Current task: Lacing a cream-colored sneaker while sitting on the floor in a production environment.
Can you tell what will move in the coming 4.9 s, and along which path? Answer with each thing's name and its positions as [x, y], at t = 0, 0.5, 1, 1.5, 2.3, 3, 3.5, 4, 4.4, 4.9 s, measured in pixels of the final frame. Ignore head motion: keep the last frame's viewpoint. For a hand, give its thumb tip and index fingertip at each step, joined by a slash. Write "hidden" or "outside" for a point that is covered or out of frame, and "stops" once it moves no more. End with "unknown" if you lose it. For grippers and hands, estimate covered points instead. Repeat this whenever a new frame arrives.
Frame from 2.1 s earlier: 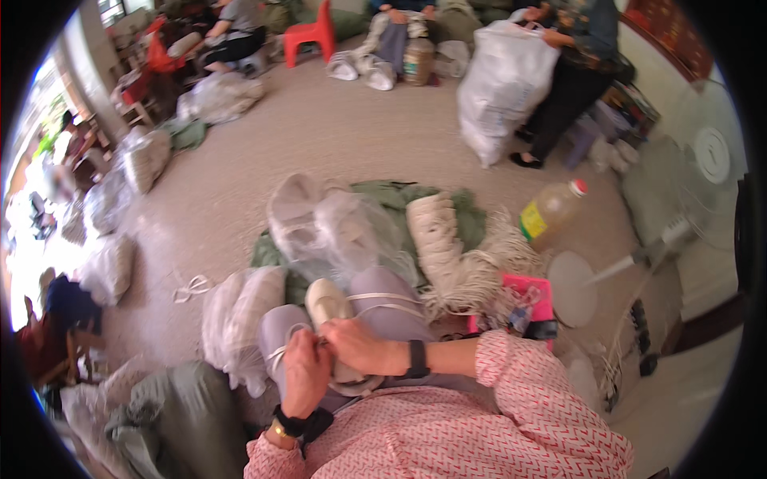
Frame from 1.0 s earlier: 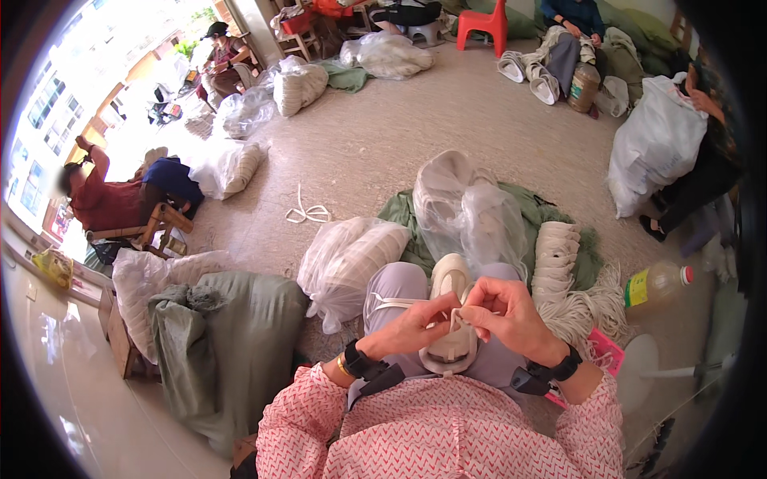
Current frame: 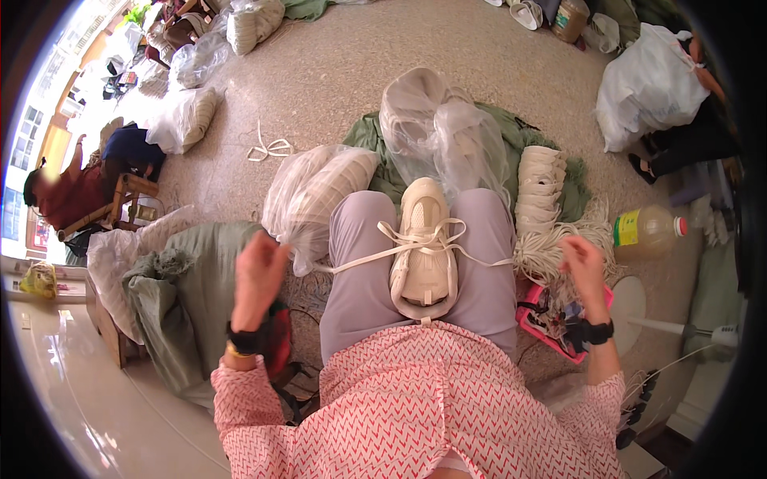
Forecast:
left hand: [285, 245]/[275, 255] [390, 221]/[379, 218] [387, 252]/[375, 253] [410, 252]/[404, 242] [408, 254]/[399, 251] [345, 282]/[336, 281] [329, 297]/[320, 293] [360, 290]/[349, 284] [351, 238]/[339, 237] [344, 265]/[334, 261]
right hand: [565, 246]/[562, 243] [457, 256]/[459, 247] [469, 259]/[475, 264] [543, 295]/[545, 298] [471, 247]/[474, 248] [449, 254]/[446, 243] [453, 265]/[458, 257] [451, 259]/[454, 255] [427, 255]/[430, 251] [454, 260]/[452, 257]

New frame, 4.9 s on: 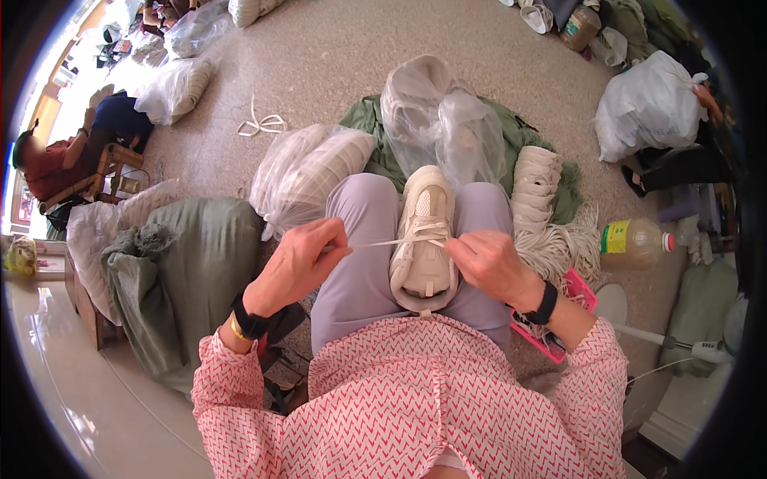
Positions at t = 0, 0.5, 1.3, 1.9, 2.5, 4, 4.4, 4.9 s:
left hand: [345, 250]/[335, 246] [331, 240]/[323, 239] [262, 246]/[259, 245] [212, 225]/[210, 223] [178, 214]/[176, 214] [358, 287]/[351, 288] [380, 248]/[378, 246] [384, 243]/[383, 243]
right hand: [456, 252]/[456, 249] [493, 254]/[491, 248] [554, 268]/[553, 259] [574, 271]/[573, 263] [603, 264]/[600, 260] [491, 282]/[481, 282] [462, 231]/[456, 221] [457, 240]/[452, 228]

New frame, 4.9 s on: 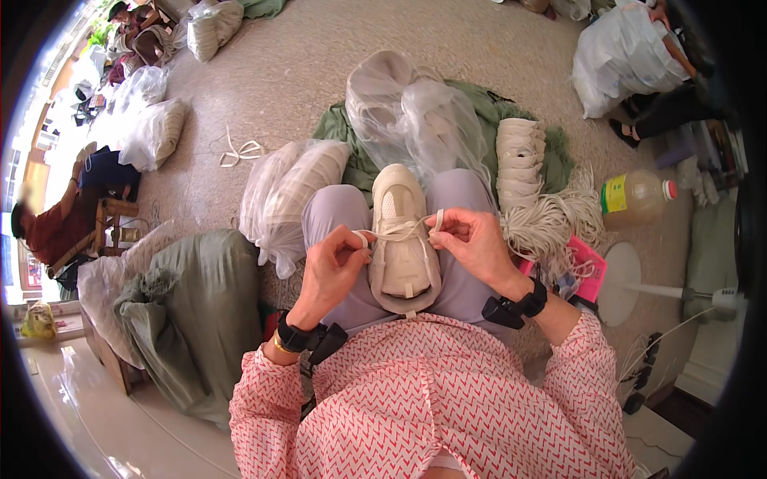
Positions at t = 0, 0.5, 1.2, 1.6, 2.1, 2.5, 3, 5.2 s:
left hand: [362, 251]/[360, 251] [364, 245]/[361, 245] [377, 240]/[372, 240] [379, 240]/[372, 239] [381, 239]/[370, 238] [383, 245]/[375, 241] [379, 252]/[375, 243] [370, 243]/[364, 238]
right hand: [434, 234]/[428, 223] [429, 232]/[424, 224] [429, 235]/[434, 229] [431, 245]/[432, 231] [434, 249]/[431, 239] [435, 247]/[428, 237] [394, 251]/[396, 243] [443, 247]/[442, 241]

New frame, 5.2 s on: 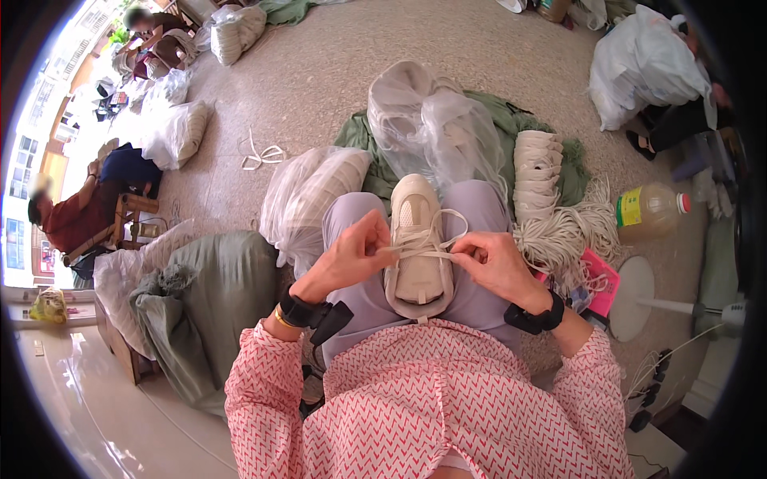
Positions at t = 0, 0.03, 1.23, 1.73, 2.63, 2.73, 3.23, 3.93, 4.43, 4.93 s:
cream shoelace: [422, 244] [422, 244] [429, 249] [418, 249] [407, 256] [408, 257] [409, 254] [414, 253] [412, 246] [415, 247]
left hand: [386, 250]/[381, 244] [386, 250]/[380, 245] [401, 258]/[394, 248] [401, 263]/[393, 261] [280, 301]/[274, 303] [285, 302]/[278, 304] [353, 278]/[348, 270] [401, 259]/[392, 249] [399, 258]/[390, 250] [402, 259]/[389, 258]
right hand: [457, 255]/[456, 250] [457, 255]/[457, 250] [523, 297]/[526, 301] [435, 242]/[434, 231] [442, 251]/[439, 241] [444, 253]/[440, 244] [437, 249]/[438, 245] [427, 248]/[428, 245] [423, 242]/[429, 242] [430, 241]/[438, 239]

